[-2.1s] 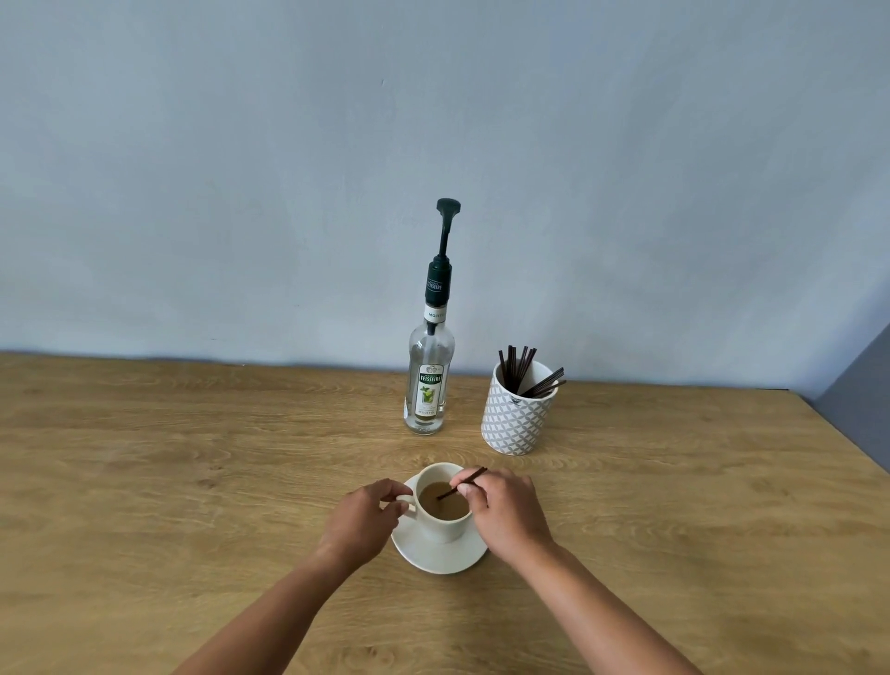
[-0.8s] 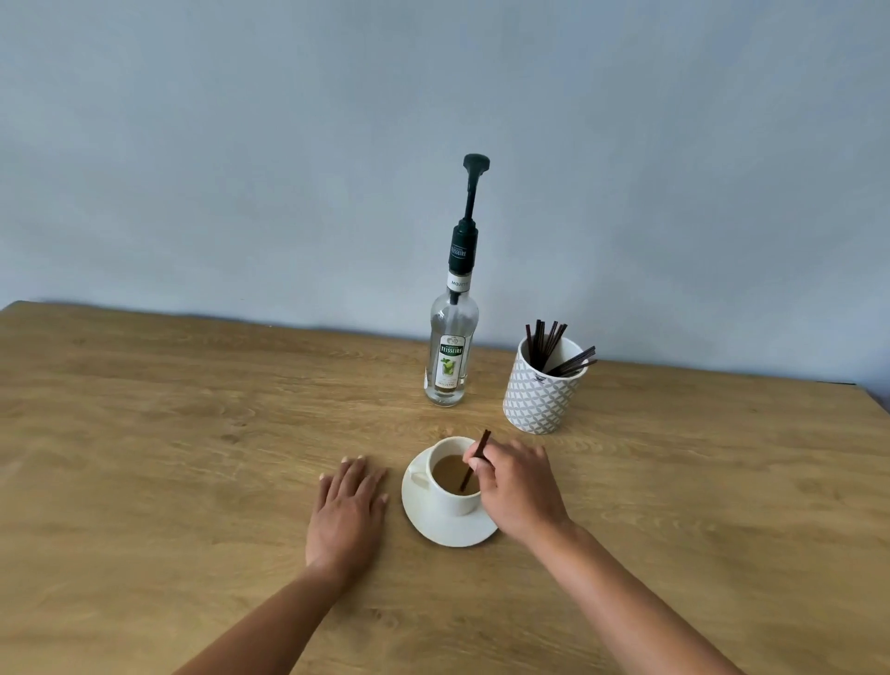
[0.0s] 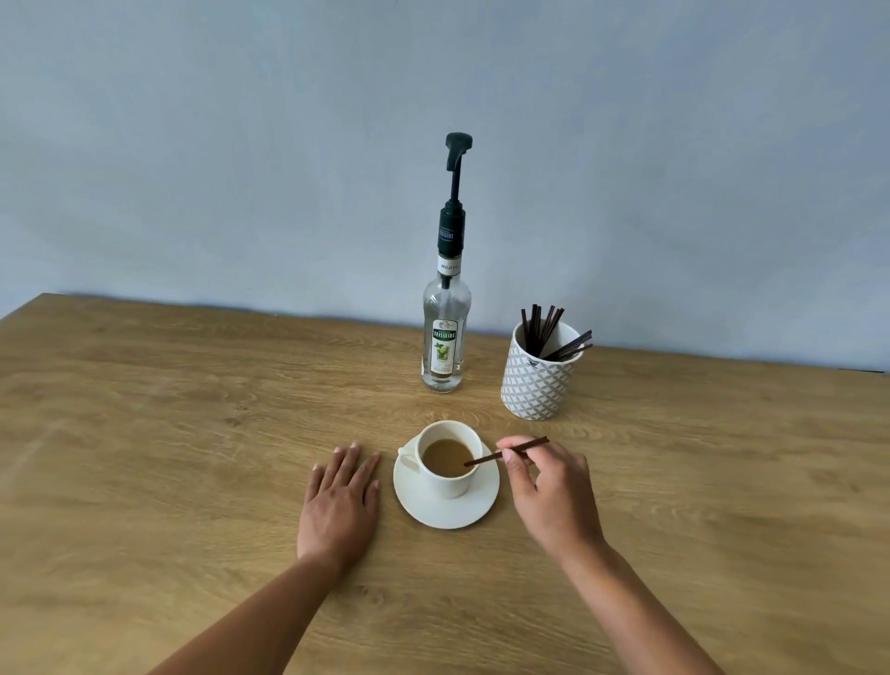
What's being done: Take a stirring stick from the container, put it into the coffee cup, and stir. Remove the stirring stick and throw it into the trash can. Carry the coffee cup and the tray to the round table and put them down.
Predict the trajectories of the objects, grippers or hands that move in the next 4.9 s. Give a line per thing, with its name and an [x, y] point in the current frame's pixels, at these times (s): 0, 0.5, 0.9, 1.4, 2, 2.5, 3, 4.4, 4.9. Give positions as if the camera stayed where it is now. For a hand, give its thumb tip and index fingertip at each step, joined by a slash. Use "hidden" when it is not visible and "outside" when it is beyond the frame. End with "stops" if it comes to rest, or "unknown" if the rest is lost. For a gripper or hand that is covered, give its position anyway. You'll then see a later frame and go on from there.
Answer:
dark brown stirring stick: [506, 452] [538, 461] [611, 617] outside outside hidden hidden hidden hidden
left hand: [374, 477]/[371, 447] [379, 504]/[374, 468] [421, 600]/[430, 566] outside/[580, 628] [619, 669]/[609, 617] [620, 666]/[610, 616] [540, 674]/[550, 639] [404, 461]/[410, 444] [400, 477]/[386, 454]
right hand: [508, 454]/[500, 445] [549, 464]/[538, 453] [631, 634]/[622, 618] outside outside outside outside [462, 485]/[485, 445] [488, 464]/[507, 439]

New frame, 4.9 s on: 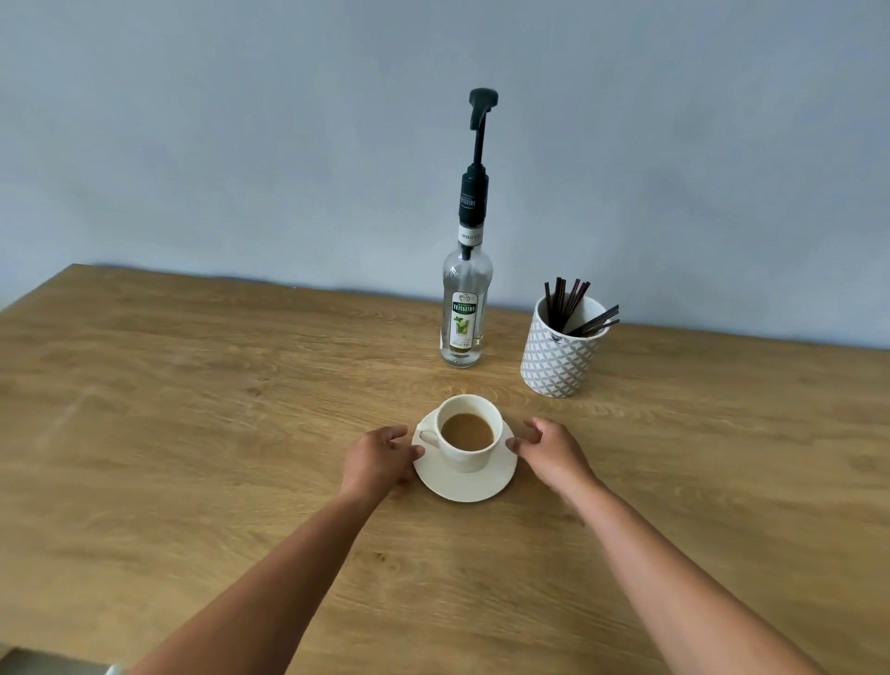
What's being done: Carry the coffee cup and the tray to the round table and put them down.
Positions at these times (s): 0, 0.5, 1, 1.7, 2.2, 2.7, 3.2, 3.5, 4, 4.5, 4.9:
white coffee cup: [467, 431] [466, 430] [446, 439] [295, 496] outside hidden hidden hidden hidden hidden hidden
white saucer: [464, 457] [466, 456] [448, 465] [309, 521] outside hidden hidden hidden hidden hidden hidden
left hand: [418, 450]/[404, 427] [426, 453]/[422, 428] [405, 465]/[397, 442] [253, 546]/[238, 526] outside unknown
right hand: [507, 440]/[527, 416] [495, 447]/[501, 431] [477, 453]/[476, 433] [346, 489]/[330, 468] outside unknown

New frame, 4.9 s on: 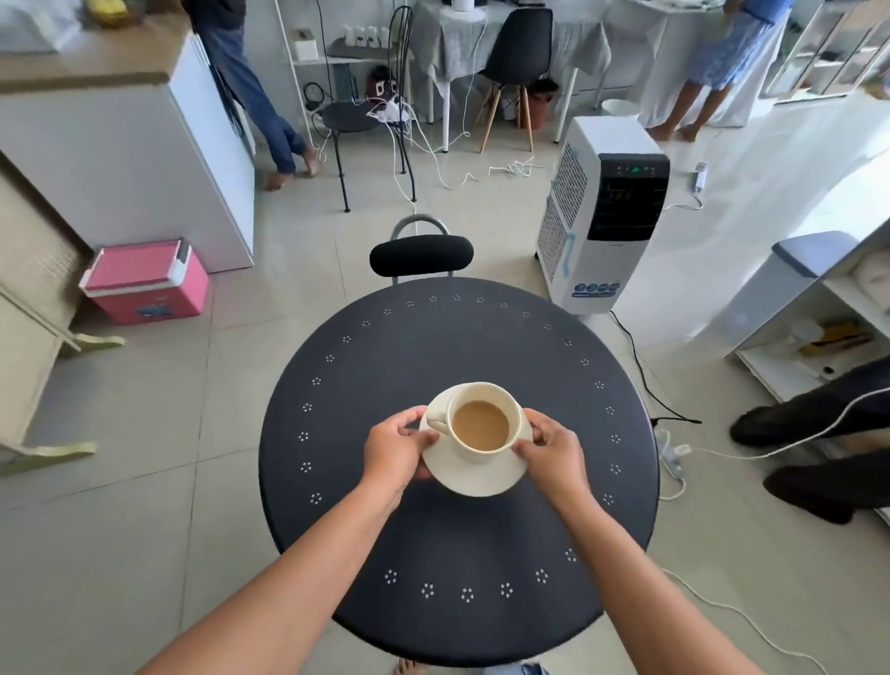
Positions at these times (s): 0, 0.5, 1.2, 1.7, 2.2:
white coffee cup: [481, 423] [465, 372] [452, 350] [448, 349] [446, 358]
white saucer: [476, 444] [464, 386] [453, 359] [450, 359] [448, 367]
left hand: [430, 434]/[434, 412] [427, 387]/[425, 370] [419, 360]/[421, 343] [416, 357]/[414, 341] [411, 365]/[413, 349]
right hand: [518, 446]/[505, 418] [500, 382]/[484, 363] [485, 354]/[478, 350] [482, 354]/[474, 350] [481, 361]/[471, 350]

